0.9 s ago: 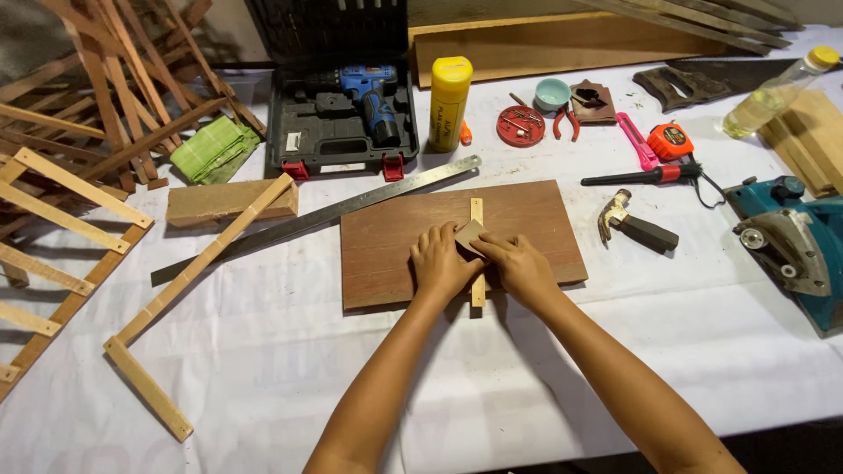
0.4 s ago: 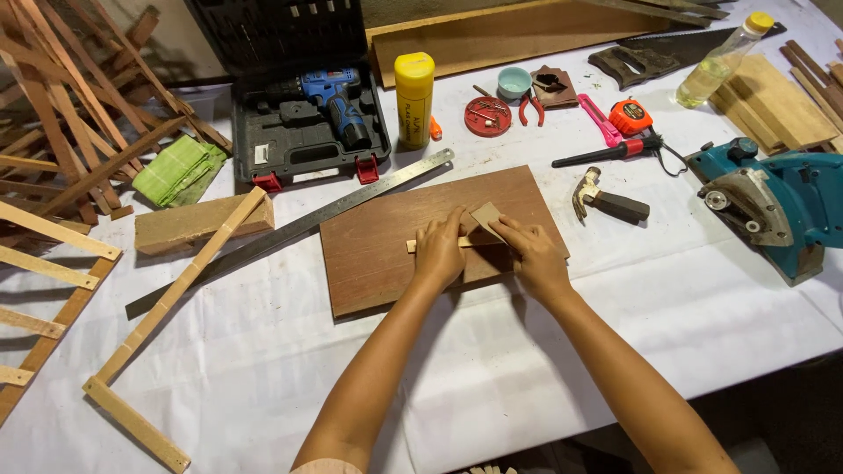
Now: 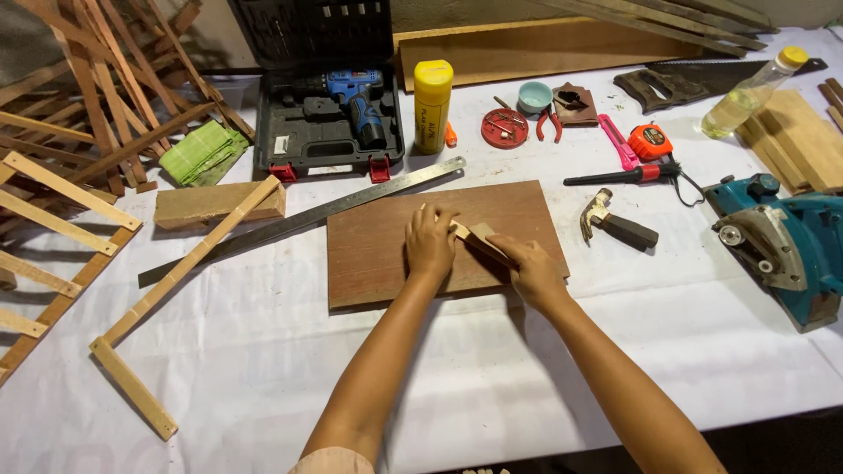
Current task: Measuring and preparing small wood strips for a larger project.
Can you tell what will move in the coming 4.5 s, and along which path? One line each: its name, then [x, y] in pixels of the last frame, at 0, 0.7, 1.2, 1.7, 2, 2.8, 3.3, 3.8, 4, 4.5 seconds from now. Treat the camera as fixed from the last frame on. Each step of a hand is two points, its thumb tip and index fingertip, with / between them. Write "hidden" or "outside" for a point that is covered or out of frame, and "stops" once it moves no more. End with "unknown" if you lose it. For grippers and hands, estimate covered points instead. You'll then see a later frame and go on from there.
short light wood strip: [468, 236] [483, 225] [485, 231] [485, 233] [481, 232] [493, 224] stops
folded tan sandpaper: [486, 237] [485, 228] [470, 194] [465, 194] [465, 192] [585, 169] [586, 150] [582, 155] [584, 150] [589, 151]
left hand: [454, 232]/[458, 214] [492, 257]/[444, 208] [498, 261]/[457, 214] [494, 264]/[453, 210] [500, 259]/[451, 205] [570, 166]/[564, 141] [574, 145]/[564, 126] [568, 150]/[562, 131] [573, 152]/[564, 133] [513, 193]/[514, 184]
right hand: [511, 258]/[490, 234] [507, 249]/[489, 229] [490, 211]/[471, 194] [480, 212]/[466, 194] [484, 209]/[467, 192] [631, 171]/[618, 158] [614, 138]/[608, 129] [602, 143]/[600, 137] [604, 138]/[601, 129] [544, 202]/[533, 194]

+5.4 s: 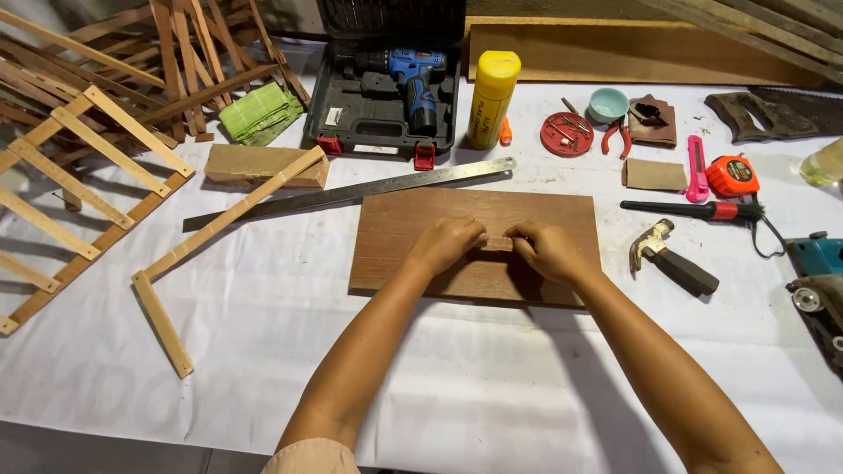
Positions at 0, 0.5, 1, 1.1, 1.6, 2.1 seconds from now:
short light wood strip: [495, 244] [466, 248] [459, 234] [460, 226] [436, 197] [407, 203]
left hand: [487, 239]/[478, 236] [453, 237]/[454, 233] [445, 235]/[448, 224] [447, 233]/[444, 209] [412, 205]/[412, 187] [381, 211]/[385, 196]
right hand: [516, 240]/[507, 233] [487, 237]/[494, 242] [481, 240]/[480, 223] [482, 234]/[483, 217] [465, 213]/[461, 191] [434, 211]/[432, 193]

